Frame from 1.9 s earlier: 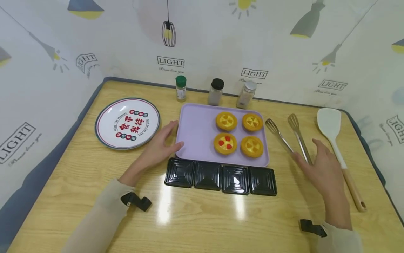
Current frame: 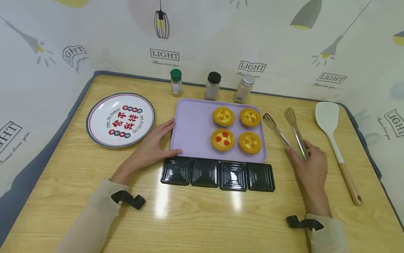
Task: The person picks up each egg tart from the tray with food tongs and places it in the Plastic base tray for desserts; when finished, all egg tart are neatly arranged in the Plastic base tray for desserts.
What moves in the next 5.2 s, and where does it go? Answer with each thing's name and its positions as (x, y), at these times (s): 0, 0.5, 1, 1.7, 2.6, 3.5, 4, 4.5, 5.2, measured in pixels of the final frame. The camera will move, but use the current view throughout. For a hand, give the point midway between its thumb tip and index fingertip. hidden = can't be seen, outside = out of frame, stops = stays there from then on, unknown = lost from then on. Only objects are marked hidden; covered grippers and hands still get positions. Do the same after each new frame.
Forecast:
metal food tongs: (289, 136) (290, 136) (291, 139) (283, 155) (280, 156) (280, 153) (259, 155) (213, 165) (206, 169)
yellow-topped egg tart: (250, 143) (250, 143) (250, 143) (250, 143) (250, 143) (250, 138) (229, 141) (183, 160) (178, 167)
right hand: (291, 144) (293, 144) (295, 150) (290, 163) (286, 163) (288, 161) (275, 161) (232, 167) (222, 170)

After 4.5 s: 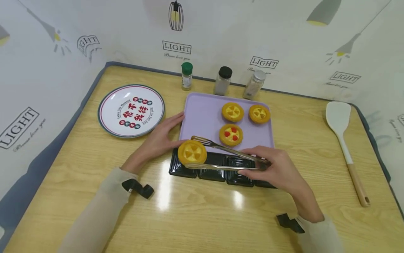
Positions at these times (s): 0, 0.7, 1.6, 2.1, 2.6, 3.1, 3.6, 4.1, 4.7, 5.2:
metal food tongs: (226, 158) (218, 163) (222, 161) (272, 129) (290, 117) (288, 119) (282, 124) (280, 126) stops
yellow-topped egg tart: (192, 154) (186, 161) stops
right hand: (241, 163) (231, 165) (236, 163) (278, 134) (293, 129) (291, 130) (286, 135) stops

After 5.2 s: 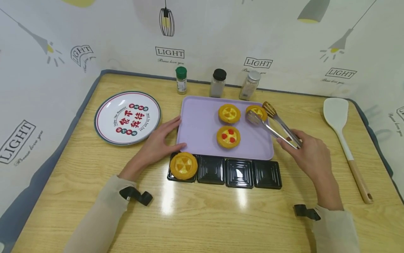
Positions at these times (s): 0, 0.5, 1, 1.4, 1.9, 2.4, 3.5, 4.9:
metal food tongs: (276, 126) (277, 124) (274, 123) (260, 145) (249, 166) (245, 168) (250, 158) (258, 135)
yellow-topped egg tart: (256, 115) (258, 112) (248, 109) (225, 135) (214, 165) (212, 168) stops
right hand: (280, 136) (283, 135) (281, 135) (269, 151) (259, 165) (255, 167) (258, 160) (264, 142)

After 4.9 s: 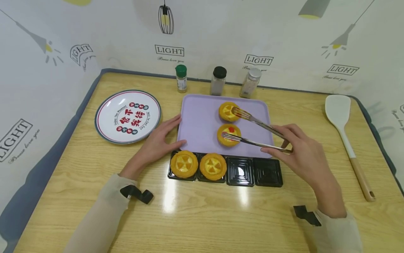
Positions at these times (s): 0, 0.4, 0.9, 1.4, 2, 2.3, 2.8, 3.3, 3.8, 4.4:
metal food tongs: (259, 134) (256, 139) (255, 139) (254, 139) (257, 140) (262, 139) (277, 152) (273, 164) stops
egg tart with red berries: (229, 135) (229, 135) (229, 135) (229, 135) (230, 134) (233, 132) (241, 150) (241, 166) (241, 168) (242, 170)
right hand: (265, 140) (262, 143) (263, 144) (263, 145) (264, 145) (269, 145) (284, 155) (281, 163) stops

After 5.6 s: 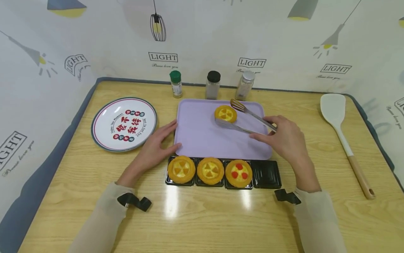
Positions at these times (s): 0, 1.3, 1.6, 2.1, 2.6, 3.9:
metal food tongs: (249, 122) (268, 121) (298, 139) (309, 177) (308, 182) (299, 127)
yellow-topped egg tart: (225, 115) (238, 110) (260, 127) (268, 169) (268, 174) (268, 174)
right hand: (255, 128) (272, 128) (304, 145) (316, 179) (313, 182) (301, 137)

